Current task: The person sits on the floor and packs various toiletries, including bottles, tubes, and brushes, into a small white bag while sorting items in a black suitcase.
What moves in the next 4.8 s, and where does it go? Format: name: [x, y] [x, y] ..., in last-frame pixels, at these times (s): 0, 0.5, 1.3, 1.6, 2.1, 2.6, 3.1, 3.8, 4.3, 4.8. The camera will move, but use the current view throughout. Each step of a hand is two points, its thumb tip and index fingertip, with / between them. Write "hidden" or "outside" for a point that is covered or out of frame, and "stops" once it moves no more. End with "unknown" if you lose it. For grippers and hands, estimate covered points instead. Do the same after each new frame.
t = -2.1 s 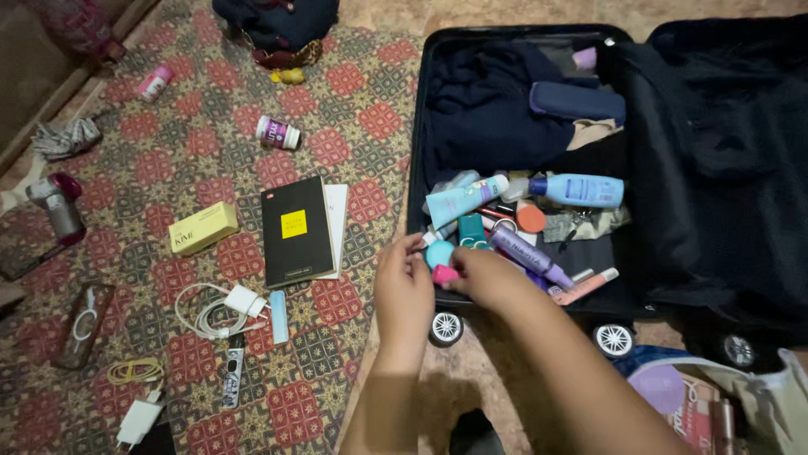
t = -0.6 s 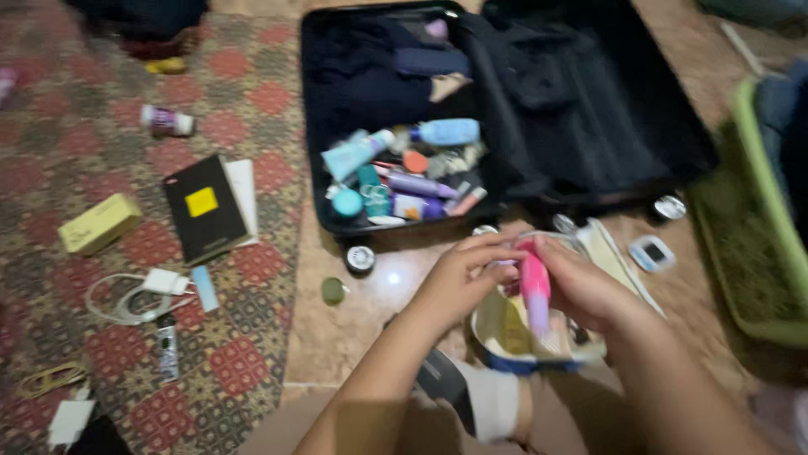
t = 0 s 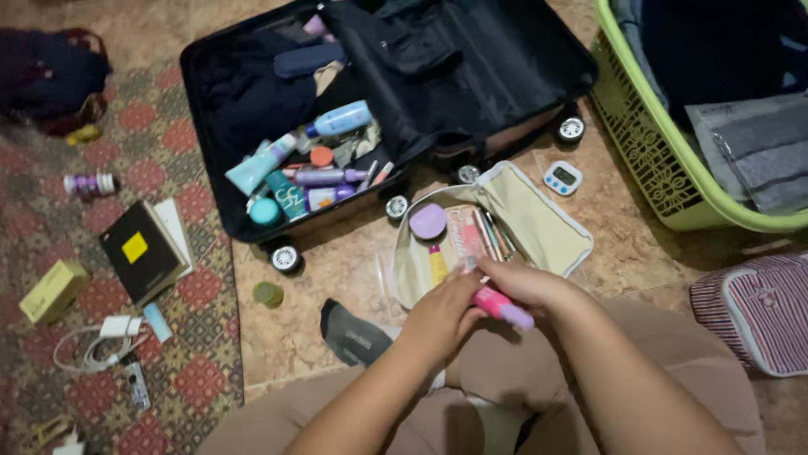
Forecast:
pink spray bottle with lilac cap: [501, 307] [507, 281] [496, 272] [501, 281] [496, 281] [496, 281] [496, 281] [494, 258] [496, 288] [496, 288]
white and blue toiletry bag: [473, 243] [473, 250] [470, 249] [473, 251] [482, 251] [486, 258] [481, 258] [478, 239] [469, 237] [477, 247]
left hand: [485, 314]/[480, 277] [483, 297]/[478, 289] [469, 274]/[464, 288] [468, 273]/[460, 278] [480, 206]/[478, 184] [427, 151]/[428, 117] [473, 215]/[464, 194] [478, 257]/[473, 253] [432, 282]/[423, 258] [417, 257]/[416, 247]
right hand: [480, 257]/[469, 285] [512, 224]/[507, 233] [520, 244]/[525, 244] [522, 271]/[527, 266] [507, 243]/[525, 243] [511, 242]/[520, 247] [509, 226]/[519, 234] [515, 230]/[516, 222] [506, 239]/[509, 226] [502, 244]/[513, 212]

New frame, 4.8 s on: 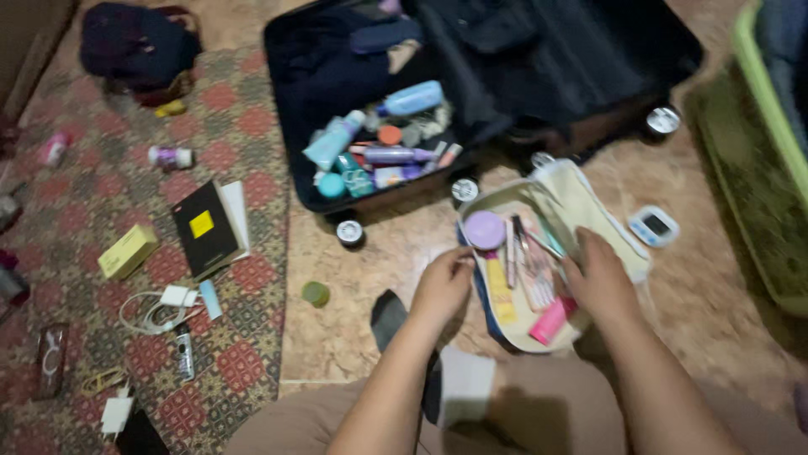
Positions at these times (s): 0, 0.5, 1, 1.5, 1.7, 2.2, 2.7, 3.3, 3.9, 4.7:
pink spray bottle with lilac cap: [553, 318] [553, 318] [553, 318] [553, 318] [553, 318] [540, 313] [569, 263] [531, 282] [538, 304] [538, 304]
purple spray bottle: [398, 155] [398, 155] [364, 123] [623, 241] [585, 250] [502, 284] [501, 295] [548, 314] [556, 315] [564, 311]
white and blue toiletry bag: [537, 262] [519, 236] [519, 236] [519, 257] [538, 250] stops
left hand: [469, 263]/[468, 252] [369, 225]/[350, 190] [372, 229]/[344, 193] [433, 238]/[431, 206] [515, 285]/[518, 250] [493, 305]/[485, 283] [489, 309]/[484, 293] [523, 325]/[542, 305] [539, 340]/[540, 318] [527, 331]/[543, 320]
right hand: [565, 262]/[583, 229] [413, 202]/[404, 173] [375, 149]/[384, 131] [618, 262]/[643, 247] [595, 276]/[601, 262] [559, 308]/[545, 289] [589, 275]/[588, 249] [555, 290]/[548, 270] [591, 294]/[601, 297] [589, 284]/[598, 271]

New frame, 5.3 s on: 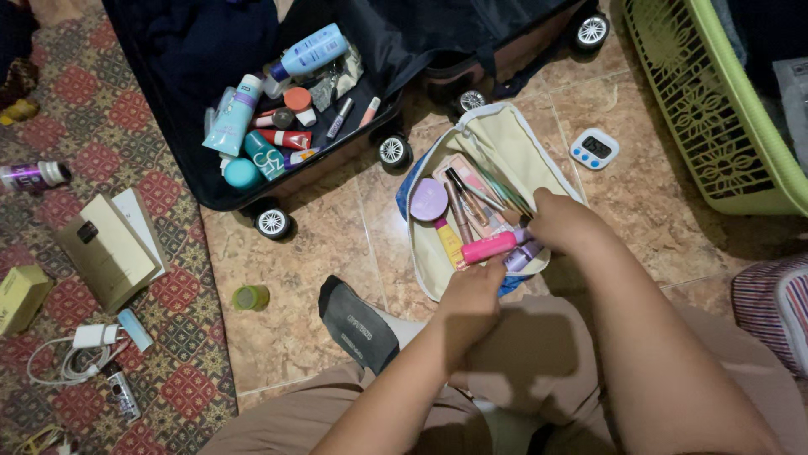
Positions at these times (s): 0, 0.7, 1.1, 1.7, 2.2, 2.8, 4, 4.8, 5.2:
purple spray bottle: [519, 257] [518, 262] [488, 281] stops
slim lavender cosmetic stick: [340, 118] [340, 118] [340, 118] [340, 118] [328, 127] [317, 133] [472, 180] stops
left hand: [493, 295]/[501, 260] [496, 289]/[499, 262] [487, 276]/[478, 273] [295, 196]/[258, 162] [289, 194]/[259, 164] [292, 192]/[260, 162] [457, 247]/[456, 219] [424, 239]/[428, 220] [429, 240]/[431, 228]
right hand: [537, 225]/[542, 211] [534, 227]/[537, 219] [513, 208]/[525, 166] [356, 156]/[342, 126] [344, 149]/[327, 107] [343, 131]/[344, 128] [485, 203]/[492, 198] [449, 252]/[446, 237] [472, 218]/[452, 191]

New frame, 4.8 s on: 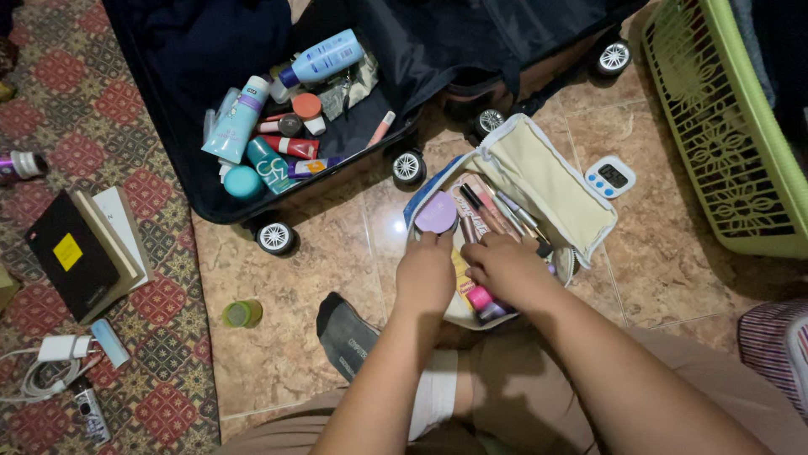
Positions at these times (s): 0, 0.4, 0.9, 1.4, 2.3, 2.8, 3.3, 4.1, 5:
red tube: [293, 147] [293, 147] [293, 147] [293, 147] [293, 147] [293, 147] [262, 142] [393, 115] [460, 268]
left hand: [443, 259]/[448, 240] [447, 260]/[449, 248] [486, 277]/[489, 252] [452, 289]/[454, 285] [481, 288]/[485, 278] [303, 201]/[278, 176] [301, 210]/[274, 187] [308, 195]/[283, 169] [448, 260]/[433, 253]
right hand: [469, 274]/[466, 258] [493, 241]/[475, 212] [495, 240]/[484, 208] [491, 237]/[481, 224] [477, 239]/[475, 228] [345, 208]/[337, 187] [267, 151]/[264, 134] [393, 138]/[389, 124] [472, 305]/[477, 292]

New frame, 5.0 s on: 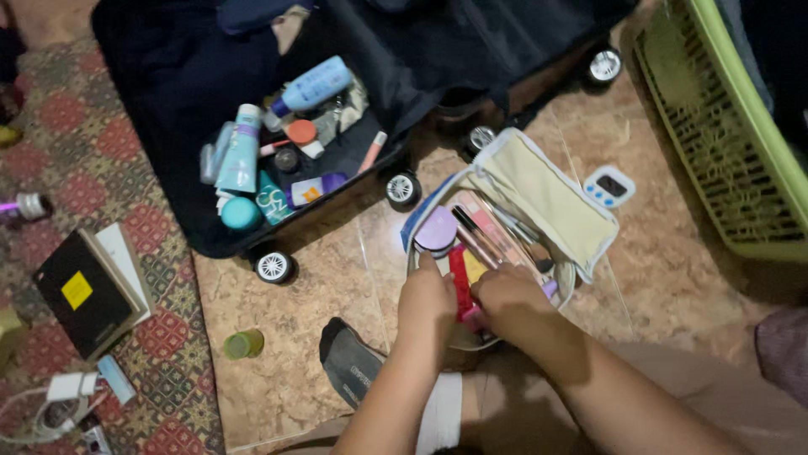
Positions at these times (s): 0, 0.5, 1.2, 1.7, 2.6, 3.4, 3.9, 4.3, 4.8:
red tube: [462, 283] [462, 284] [445, 292] stops
slim peach tube with white cap: [372, 152] [372, 152] [372, 152] [372, 152] [326, 128] [462, 268] [461, 278] [459, 274] [457, 285]
left hand: [449, 276]/[434, 270] [467, 289]/[461, 306] [356, 235]/[344, 211] [338, 233]/[301, 200] [341, 232]/[305, 199] [421, 255]/[421, 250] [468, 317]/[467, 316] [472, 312]/[470, 311] [419, 309]/[398, 325]
right hand: [476, 321]/[481, 307] [508, 288]/[498, 286] [458, 283]/[450, 270] [422, 250]/[401, 228] [344, 127]/[339, 115] [469, 293]/[478, 281] [480, 303]/[487, 295] [490, 299]/[489, 288] [461, 288]/[469, 287]

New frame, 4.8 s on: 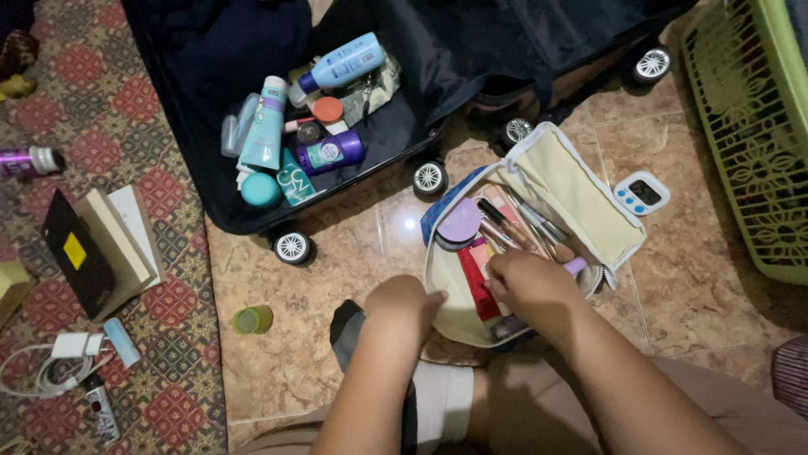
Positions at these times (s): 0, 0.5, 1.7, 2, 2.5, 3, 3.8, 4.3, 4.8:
round orange compact: [327, 109] [327, 109] [327, 103] [394, 145] [552, 244] [503, 253] [511, 266] [515, 264] hidden
left hand: [443, 297]/[419, 312] [478, 266]/[461, 285] [347, 214]/[320, 190] [344, 215]/[320, 189] [351, 212]/[313, 187] [483, 268]/[489, 249] [484, 267]/[487, 254] [481, 265]/[485, 253] [354, 218]/[323, 185]
right hand: [490, 281]/[498, 281] [487, 280]/[492, 276] [323, 130]/[312, 102] [321, 127]/[315, 113] [536, 254]/[554, 219] [504, 272]/[504, 236] [514, 273]/[517, 252] [523, 254]/[520, 245] [468, 252]/[462, 232]

